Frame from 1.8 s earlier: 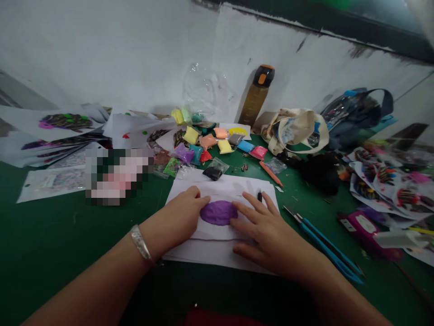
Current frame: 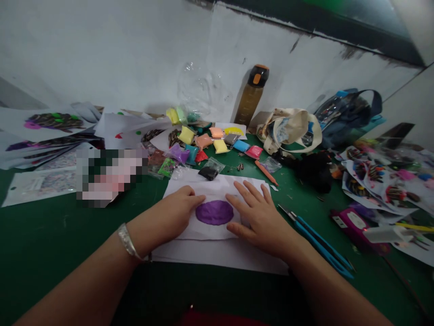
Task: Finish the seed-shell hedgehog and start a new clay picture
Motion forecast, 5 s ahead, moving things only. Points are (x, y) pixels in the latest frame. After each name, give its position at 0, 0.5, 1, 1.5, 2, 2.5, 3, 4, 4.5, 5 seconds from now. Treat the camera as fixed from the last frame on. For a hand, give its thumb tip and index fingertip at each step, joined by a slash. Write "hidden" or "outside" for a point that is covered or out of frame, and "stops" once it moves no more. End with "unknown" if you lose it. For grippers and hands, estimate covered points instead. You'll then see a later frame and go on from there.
pink clay bag: hidden hidden hidden hidden (163, 159) (163, 159) (163, 159) (163, 159) (151, 144) (209, 165)
brown clay bag: (156, 160) (156, 160) (156, 160) (157, 162) (162, 166) (167, 171) (171, 173) (178, 176) stops
left hand: (187, 207)/(208, 199) (188, 205)/(205, 205) (197, 205)/(211, 201) (160, 166)/(162, 157) (167, 176)/(170, 175) (167, 172)/(165, 180) (185, 177)/(183, 185) (156, 153)/(155, 150) (141, 144)/(137, 140) (197, 165)/(192, 158)
right hand: (230, 225)/(226, 198) (253, 191)/(251, 180) (248, 196)/(244, 186) (247, 200)/(242, 190) (245, 205)/(239, 196) (241, 208)/(235, 198) (231, 205)/(224, 196) (218, 259)/(216, 249) (221, 229)/(222, 230) (220, 191)/(217, 181)

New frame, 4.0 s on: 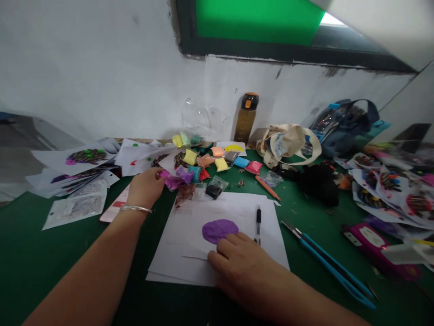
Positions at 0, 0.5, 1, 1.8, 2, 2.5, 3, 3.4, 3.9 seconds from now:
pink clay bag: (170, 180) (159, 169) (207, 186) (218, 207) (222, 208) (216, 208) (182, 179) (215, 206) (219, 211)
left hand: (164, 176)/(163, 173) (151, 170)/(148, 167) (196, 187)/(193, 181) (216, 208)/(217, 207) (220, 214)/(222, 215) (218, 209)/(217, 214) (188, 181)/(189, 182) (216, 204)/(214, 212) (222, 207)/(212, 221)
right hand: (220, 280)/(218, 269) (223, 247)/(224, 248) (216, 211)/(215, 201) (223, 208)/(222, 205) (227, 204)/(225, 201) (222, 208)/(222, 215) (227, 212)/(223, 215) (218, 213)/(219, 216) (223, 209)/(230, 225)

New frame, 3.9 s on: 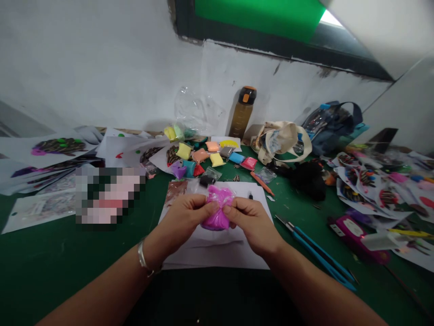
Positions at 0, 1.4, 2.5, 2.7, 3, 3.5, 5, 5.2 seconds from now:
pink clay bag: (218, 208) (220, 223) (222, 225) (219, 233) (215, 235) (208, 248) (214, 228) (214, 226)
left hand: (222, 204)/(211, 219) (223, 211)/(215, 225) (222, 213)/(211, 229) (224, 221)/(216, 233) (223, 222)/(219, 232) (218, 228)/(205, 239) (214, 213)/(212, 226) (214, 213)/(212, 226)
right hand: (223, 206)/(230, 222) (225, 212)/(228, 216) (226, 215)/(225, 212) (229, 221)/(220, 202) (227, 220)/(220, 218) (222, 225)/(219, 234) (217, 213)/(221, 228) (217, 215)/(219, 227)

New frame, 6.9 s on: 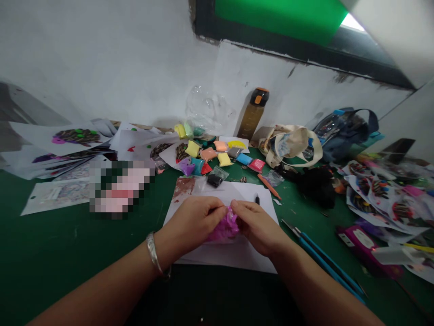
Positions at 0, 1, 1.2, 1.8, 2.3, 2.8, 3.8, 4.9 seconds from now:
pink clay bag: (223, 226) (222, 220) (223, 220) (220, 216) (220, 214) (220, 214) (219, 211) (216, 205)
left hand: (224, 208)/(217, 223) (221, 208)/(219, 217) (222, 207)/(219, 216) (224, 207)/(217, 218) (223, 205)/(216, 216) (222, 204)/(215, 215) (220, 201)/(214, 211) (217, 195)/(211, 206)
right hand: (233, 202)/(233, 218) (219, 223)/(221, 222) (220, 225)/(221, 226) (227, 214)/(224, 221) (225, 214)/(224, 219) (226, 215)/(224, 215) (229, 207)/(226, 215) (232, 205)/(229, 206)

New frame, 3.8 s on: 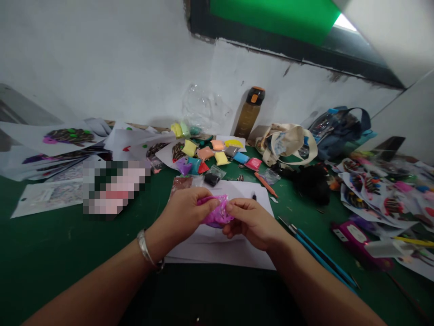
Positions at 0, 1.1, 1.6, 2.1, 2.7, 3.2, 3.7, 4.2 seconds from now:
pink clay bag: (216, 210) (212, 204) (214, 212) (223, 212) (219, 208) (218, 213) (215, 215) (213, 221)
left hand: (217, 200)/(211, 210) (214, 194)/(208, 205) (218, 199)/(212, 211) (230, 212)/(227, 215) (223, 201)/(222, 209) (220, 202)/(222, 205) (219, 203)/(218, 209) (220, 206)/(219, 215)
right hand: (226, 205)/(223, 213) (229, 203)/(226, 205) (228, 208)/(228, 210) (225, 204)/(225, 212) (226, 203)/(228, 209) (228, 207)/(230, 210) (221, 223)/(220, 205) (220, 219)/(219, 212)

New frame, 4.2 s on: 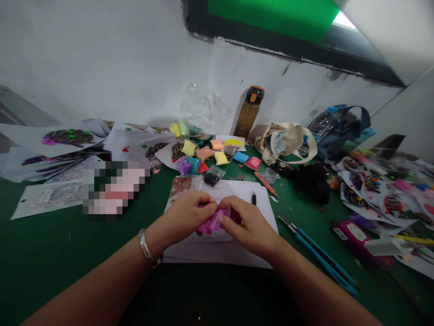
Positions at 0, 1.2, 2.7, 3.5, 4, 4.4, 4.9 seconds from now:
pink clay bag: (213, 221) (214, 215) (197, 194) (193, 188) (190, 184) (190, 184) hidden
small piece of pink clay: hidden hidden (239, 204) (243, 204) (242, 202) (245, 197) (249, 191)
left hand: (220, 206)/(219, 215) (223, 200)/(219, 206) (204, 179)/(201, 184) unknown
right hand: (220, 219)/(219, 212) (230, 215)/(219, 212) (240, 205)/(234, 200) (243, 188)/(242, 195) (238, 195)/(239, 190) (241, 190)/(243, 187) (251, 179)/(242, 188)

